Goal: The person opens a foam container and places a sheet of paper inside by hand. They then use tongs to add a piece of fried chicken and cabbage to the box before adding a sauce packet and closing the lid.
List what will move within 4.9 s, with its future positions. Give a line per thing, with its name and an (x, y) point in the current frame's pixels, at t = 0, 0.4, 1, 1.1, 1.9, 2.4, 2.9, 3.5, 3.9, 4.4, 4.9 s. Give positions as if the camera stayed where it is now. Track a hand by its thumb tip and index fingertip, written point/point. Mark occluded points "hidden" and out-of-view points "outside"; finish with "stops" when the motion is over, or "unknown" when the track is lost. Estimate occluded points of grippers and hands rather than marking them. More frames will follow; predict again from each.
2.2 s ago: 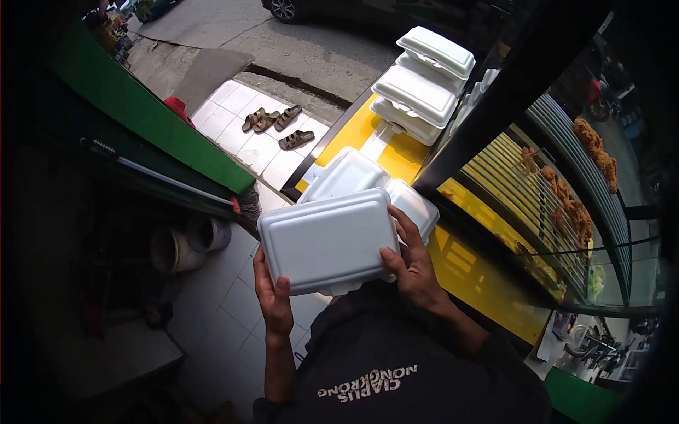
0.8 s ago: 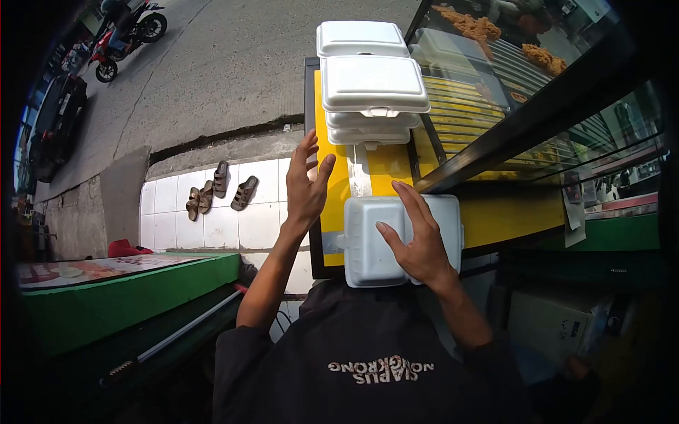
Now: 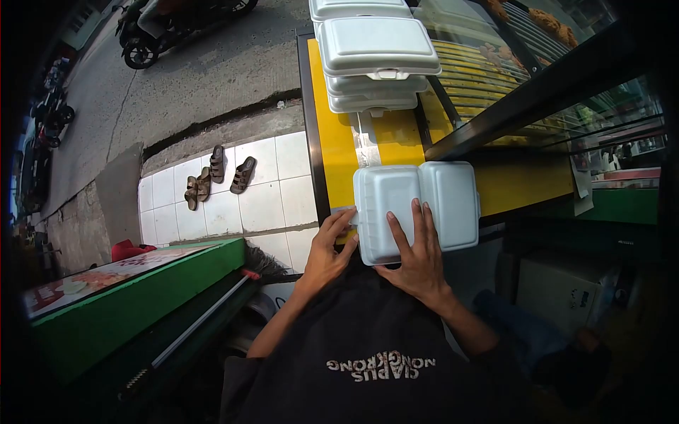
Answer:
white foam clamshell container: (418, 212) (418, 212) (482, 189) (492, 189) (520, 256) (527, 222) (536, 192) (539, 187) (542, 187) (541, 187) (535, 190)
sliding glass door: hidden hidden hidden hidden hidden (534, 99) (534, 99) (534, 99) (553, 98) (525, 88) (519, 97)
left hand: (357, 237)/(355, 211) (359, 240)/(354, 210) (373, 246)/(366, 212) (375, 245)/(367, 211) (505, 279)/(496, 248) (514, 225)/(510, 206) (534, 190)/(526, 176) (526, 185)/(517, 179) stops
right hand: (379, 264)/(389, 214) (377, 267)/(388, 216) (463, 259)/(503, 208) (489, 261)/(522, 210) (547, 288)/(551, 282) (568, 243)/(564, 239) (566, 200)/(571, 188) (619, 158)/(617, 148) (619, 149)/(619, 138) (607, 152)/(610, 134) (600, 155)/(605, 136)

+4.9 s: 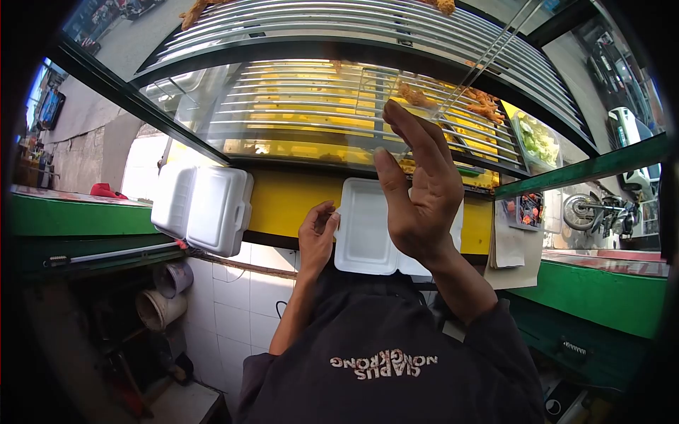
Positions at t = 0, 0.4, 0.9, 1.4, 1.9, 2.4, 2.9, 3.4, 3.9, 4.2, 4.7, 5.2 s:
white foam clamshell container: (384, 229) (402, 226) stops
brown paper sheet: (509, 246) (509, 246) (509, 246) (512, 244) (529, 241) (557, 264) (480, 253) (435, 236) (440, 226) (439, 223) stops
sliding glass door: (297, 90) (310, 86) stops
left hand: (336, 214)/(334, 205) (342, 220)/(343, 221) (501, 283)/(505, 271) (500, 270)/(500, 257) (503, 268)/(504, 245) (514, 283)/(506, 273) (475, 265)/(468, 253) (419, 235)/(406, 227) (444, 254)/(446, 217) (440, 251)/(437, 213) (433, 251)/(433, 212) (425, 252)/(431, 205)
right hand: (385, 158)/(393, 108) (462, 262)/(464, 254) (515, 270)/(516, 259) (518, 259)/(515, 251) (539, 256)/(538, 251) (566, 277)/(569, 270) (517, 264)/(524, 240) (456, 234)/(460, 237) (455, 231)/(459, 234) (452, 231)/(457, 232) (452, 247)/(450, 218) (440, 244)/(438, 203)

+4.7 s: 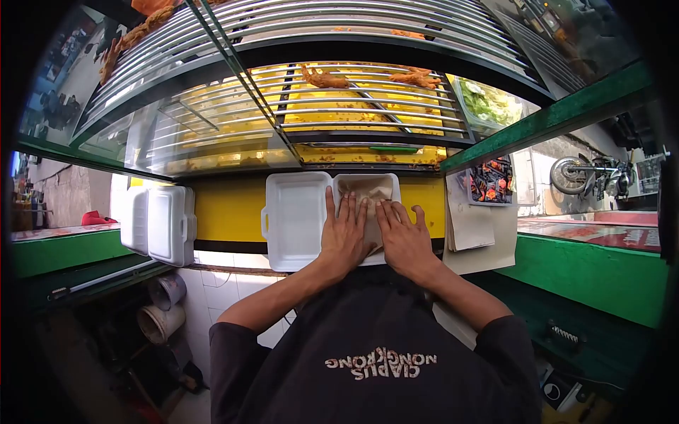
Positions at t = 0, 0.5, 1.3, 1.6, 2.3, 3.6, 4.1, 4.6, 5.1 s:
white foam clamshell container: (331, 219) (331, 219) (331, 219) (331, 219) (331, 219) (274, 236) (270, 224) stops
brown paper sheet: (367, 212) (366, 212) (366, 214) (367, 212) (370, 215) (283, 237) stops
metal tongs with green grip: (380, 147) (380, 147) (380, 147) (380, 147) (380, 147) (380, 147) (382, 170) (385, 197) (377, 113)
left hand: (371, 242)/(365, 200) (364, 243)/(363, 192) (350, 228)/(360, 196) (350, 227)/(358, 197) (347, 235)/(359, 203) (286, 263)/(281, 256) (276, 253)/(273, 246) (267, 254)/(269, 252) (266, 255)/(270, 252)
right hand: (390, 236)/(383, 205) (380, 233)/(371, 189) (387, 232)/(377, 199) (386, 227)/(377, 203) (386, 243)/(379, 234) (356, 184)/(379, 146) (368, 145)/(381, 116) (434, 226)/(435, 196) (422, 149)/(427, 111)

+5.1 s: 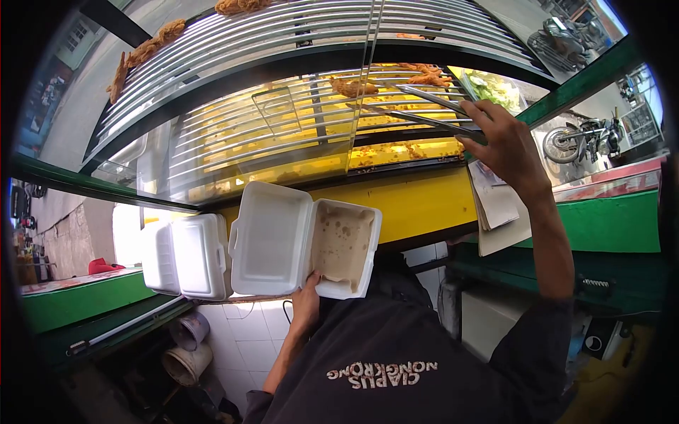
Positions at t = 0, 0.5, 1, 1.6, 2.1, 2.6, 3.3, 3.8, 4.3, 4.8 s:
white foam clamshell container: (308, 243) (300, 249) (301, 246) (308, 246) (308, 244) (292, 252) (296, 256) (350, 247) (400, 229) (425, 229)
metal tongs with green grip: (424, 111) (409, 84) (407, 86) (454, 205) (398, 232) (413, 211) (227, 221) (333, 200) (456, 173) (535, 208)
piece of fried chicken: (353, 87) (353, 87) (363, 75) (378, 180) (342, 220) (429, 204) stops
sliding glass door: (260, 106) (260, 106) (260, 106) hidden hidden hidden (253, 73) (424, 70) (491, 93) (512, 106)
left hand: (315, 271)/(315, 268) (311, 277)/(311, 271) (315, 274)/(312, 267) (320, 282)/(325, 278) (327, 282)/(327, 275) (314, 282)/(312, 274) (321, 283)/(316, 275) (373, 271)/(369, 266) (424, 254)/(417, 244) (448, 253)/(440, 244)
right hand: (467, 138)/(467, 106) (442, 111)/(448, 87) (438, 108)/(441, 85) (503, 233)/(502, 199) (444, 258)/(440, 224) (452, 232)/(455, 206) (264, 171)/(255, 160) (397, 152)/(387, 137) (508, 143)/(507, 128) (579, 210)/(570, 193)

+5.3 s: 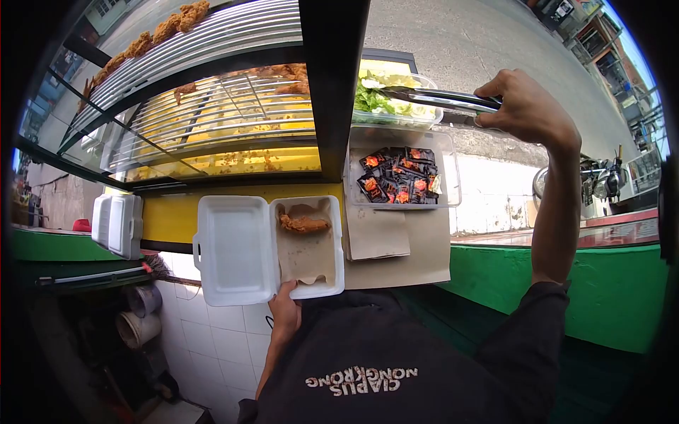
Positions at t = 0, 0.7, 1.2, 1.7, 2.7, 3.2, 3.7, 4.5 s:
metal tongs with green grip: (440, 99) (387, 93) (409, 77) (388, 92) (442, 82) (408, 230) (451, 168) (395, 97)
small green lettuce leaf: hidden hidden hidden (364, 95) (367, 80) (320, 233) (317, 247) (317, 247)
left hand: (293, 279)/(288, 269) (292, 280)/(288, 272) (292, 280)/(286, 270) (291, 281)/(288, 271) (295, 271)/(296, 259) (292, 266)/(300, 258) (286, 265)/(292, 255) (288, 269)/(288, 258)
right hand: (484, 118)/(485, 98) (430, 100)/(421, 75) (455, 82)/(453, 66) (432, 94)/(419, 68) (490, 107)/(489, 95) (469, 249)/(461, 221) (503, 194)/(499, 169) (440, 104)/(439, 90)

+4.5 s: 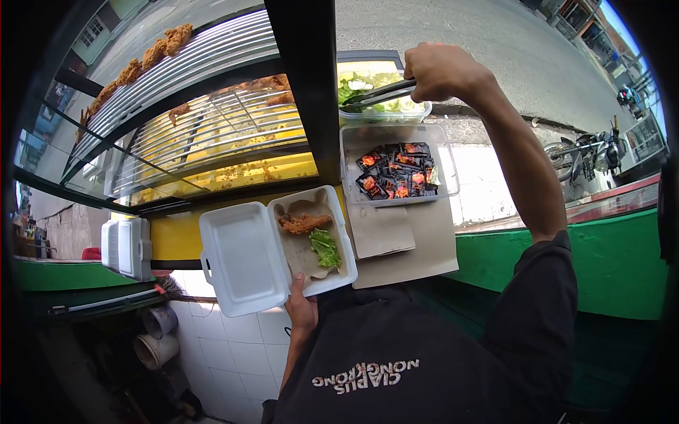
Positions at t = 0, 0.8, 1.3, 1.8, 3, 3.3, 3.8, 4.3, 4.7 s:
metal tongs with green grip: (382, 94) (387, 231) (431, 87) (388, 83) (388, 96) (407, 86) (425, 82) (438, 206) (387, 217)
green lettuce leaf: (349, 98) (318, 244) (313, 258) (313, 258) (313, 258) (313, 258) (313, 258) (313, 258) hidden
large green lettuce leaf: hidden hidden hidden (358, 101) (355, 97) (360, 95) (361, 94) (332, 216) (315, 245)
left hand: (298, 274)/(297, 263) (302, 270)/(302, 259) (295, 273)/(296, 262) (291, 276)/(292, 263) (297, 271)/(300, 260) (298, 271)/(303, 261) (299, 268)/(305, 260) (288, 265)/(308, 257) (280, 269)/(299, 254)
right hand: (426, 96)/(424, 83) (443, 235)/(431, 209) (477, 105)/(473, 80) (423, 85)/(427, 74) (437, 95)/(437, 89) (461, 93)/(463, 91) (469, 98)/(468, 85) (518, 225)/(512, 193) (442, 235)/(435, 206)

